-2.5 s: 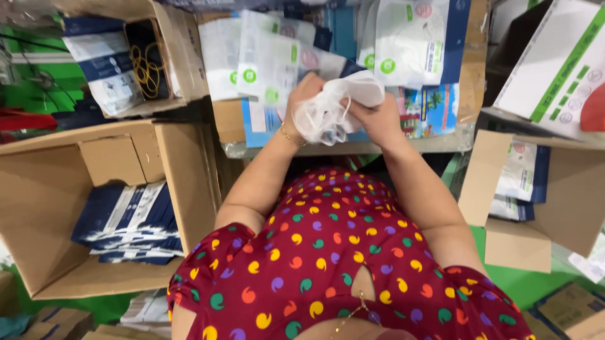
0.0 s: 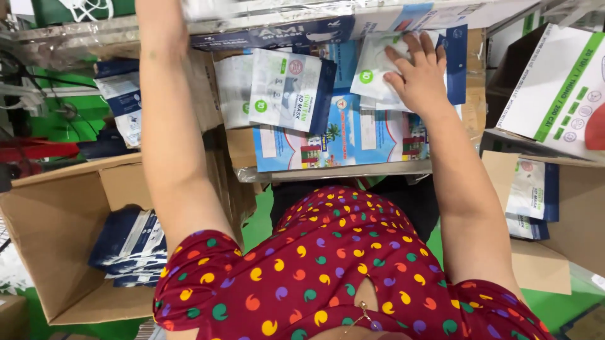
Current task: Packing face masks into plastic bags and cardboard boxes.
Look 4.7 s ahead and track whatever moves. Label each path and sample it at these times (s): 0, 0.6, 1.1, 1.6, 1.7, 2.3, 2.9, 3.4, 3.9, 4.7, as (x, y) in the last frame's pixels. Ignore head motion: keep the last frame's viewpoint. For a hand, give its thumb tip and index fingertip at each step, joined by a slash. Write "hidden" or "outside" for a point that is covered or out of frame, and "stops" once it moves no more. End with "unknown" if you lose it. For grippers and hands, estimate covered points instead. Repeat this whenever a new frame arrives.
stack of white face masks: hidden (348, 113) (350, 141) (353, 147) (354, 140) (353, 131) (371, 114) (359, 135) hidden hidden
white and navy mask bag: (291, 92) (291, 92) (291, 92) (291, 92) (291, 92) (281, 78) (328, 93) (345, 155) (351, 143) (421, 58)
pile of filled mask bags: (410, 70) (410, 70) (410, 70) (410, 70) (410, 70) (410, 70) (410, 70) (410, 70) (410, 70) (423, 61)
left hand: outside (329, 128)/(321, 93) (337, 162)/(344, 110) (343, 144)/(361, 120) (332, 140)/(347, 111) (314, 89)/(306, 82) (335, 120)/(330, 118) (342, 113)/(344, 113) (346, 112)/(342, 110) (396, 42)/(372, 30)
right hand: (385, 77)/(386, 52) (365, 128)/(369, 109) (357, 154)/(370, 123) (348, 152)/(352, 132) (354, 151)/(352, 138) (368, 149)/(358, 129) (359, 107)/(369, 104) (354, 148)/(357, 134) (357, 145)/(361, 138) (440, 58)/(460, 42)

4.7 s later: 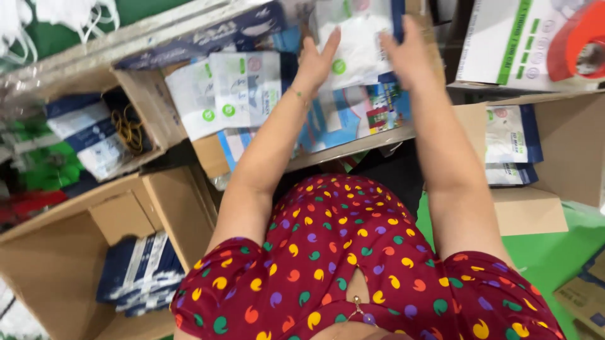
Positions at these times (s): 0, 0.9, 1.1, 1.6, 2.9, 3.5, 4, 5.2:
stack of white face masks: hidden hidden hidden hidden hidden (342, 99) (344, 106) (353, 89)
pile of filled mask bags: (359, 45) (498, 150) (537, 168) (545, 149) (528, 164) stops
left hand: (334, 32)/(312, 26) (410, 178)/(428, 136) (398, 138)/(408, 103) (396, 129)/(403, 103) outside (327, 114)/(309, 64) (332, 117)/(335, 80) (288, 101)/(286, 86)
right hand: (382, 35)/(397, 15) (519, 120)/(515, 120) (568, 143)/(577, 147) (550, 131)/(580, 122) (423, 119)/(429, 101) (348, 105)/(360, 69) (345, 113)/(340, 98) (361, 108)/(350, 92)

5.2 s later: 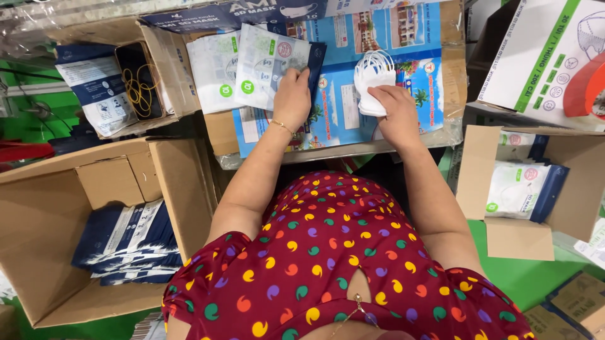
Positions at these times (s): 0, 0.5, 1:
stack of white face masks: (374, 87) (342, 115) (352, 87)
white and navy mask bag: (278, 68) (281, 64) (307, 78)
left hand: (306, 86)/(307, 70) (316, 73)/(308, 73) (333, 93)/(327, 89)
right hand: (378, 108)/(371, 89) (356, 109)/(356, 85) (344, 107)/(343, 99)

